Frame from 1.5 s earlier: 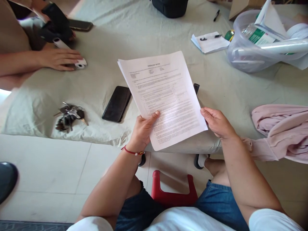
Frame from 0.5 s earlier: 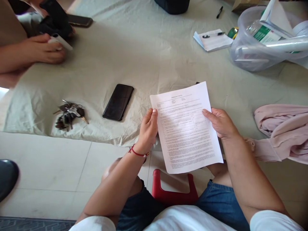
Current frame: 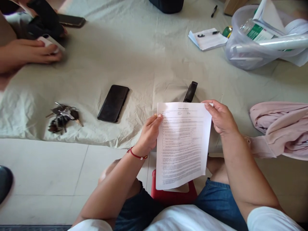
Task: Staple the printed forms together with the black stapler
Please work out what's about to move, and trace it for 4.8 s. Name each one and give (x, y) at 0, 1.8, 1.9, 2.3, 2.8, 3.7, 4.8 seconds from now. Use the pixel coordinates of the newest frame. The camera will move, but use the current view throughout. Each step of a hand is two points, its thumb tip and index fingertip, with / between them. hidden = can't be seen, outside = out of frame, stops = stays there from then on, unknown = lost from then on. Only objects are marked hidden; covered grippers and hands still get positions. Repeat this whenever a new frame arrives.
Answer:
stack of printed forms: (183, 144) (192, 134) (180, 147) (182, 153) (184, 154) stops
black stapler: (191, 92) (191, 92) (191, 92) (189, 95) (187, 108) (186, 109) (182, 113)
left hand: (166, 112)/(168, 118) (174, 120)/(172, 124) (175, 122)/(173, 127) (180, 128)/(176, 134) (178, 129)/(176, 137) (176, 128)/(170, 135) (175, 129)/(170, 134)

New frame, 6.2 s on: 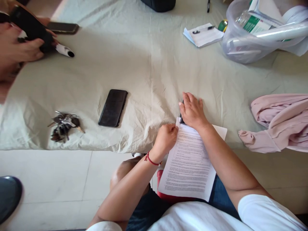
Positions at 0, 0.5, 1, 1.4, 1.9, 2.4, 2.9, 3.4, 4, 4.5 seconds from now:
stack of printed forms: (190, 160) (190, 154) (187, 151) (186, 149) (178, 126) (180, 112) (178, 103) (176, 99) (183, 96) (189, 92)
black stapler: (182, 112) (186, 110) (190, 106) (206, 87) (206, 87) (206, 87) (206, 87) (206, 87) hidden hidden
left hand: (177, 128)/(172, 135) (182, 128)/(178, 134) unknown
right hand: (180, 103)/(180, 94) (178, 104)/(178, 95) (187, 114)/(181, 101) (205, 86)/(205, 81) (209, 85)/(192, 97) (193, 101)/(191, 100) (198, 100)/(196, 97) (195, 103)/(198, 101) (205, 96)/(207, 94) (214, 90)/(218, 86)

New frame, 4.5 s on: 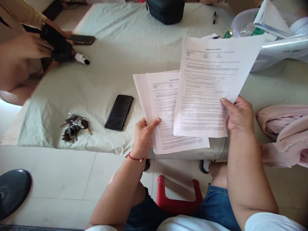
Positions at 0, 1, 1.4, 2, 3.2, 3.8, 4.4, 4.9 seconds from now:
stack of printed forms: (193, 99) (182, 108) (189, 105) stops
left hand: (164, 117)/(158, 115) (158, 114)/(156, 117) (161, 115)/(159, 115) (165, 118)/(160, 115) (155, 113)/(160, 112) (155, 114)/(162, 114) (162, 115)/(168, 115) (160, 115)/(161, 115)
right hand: (218, 99)/(222, 95) (206, 108)/(208, 103) unknown

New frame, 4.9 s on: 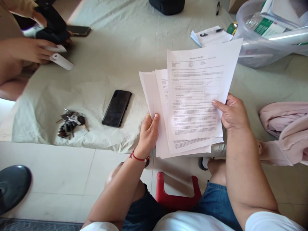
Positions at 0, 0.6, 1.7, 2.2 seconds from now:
right hand: (209, 101)/(213, 95) (209, 100)/(213, 93) (202, 102)/(205, 96) (207, 102)/(210, 102)

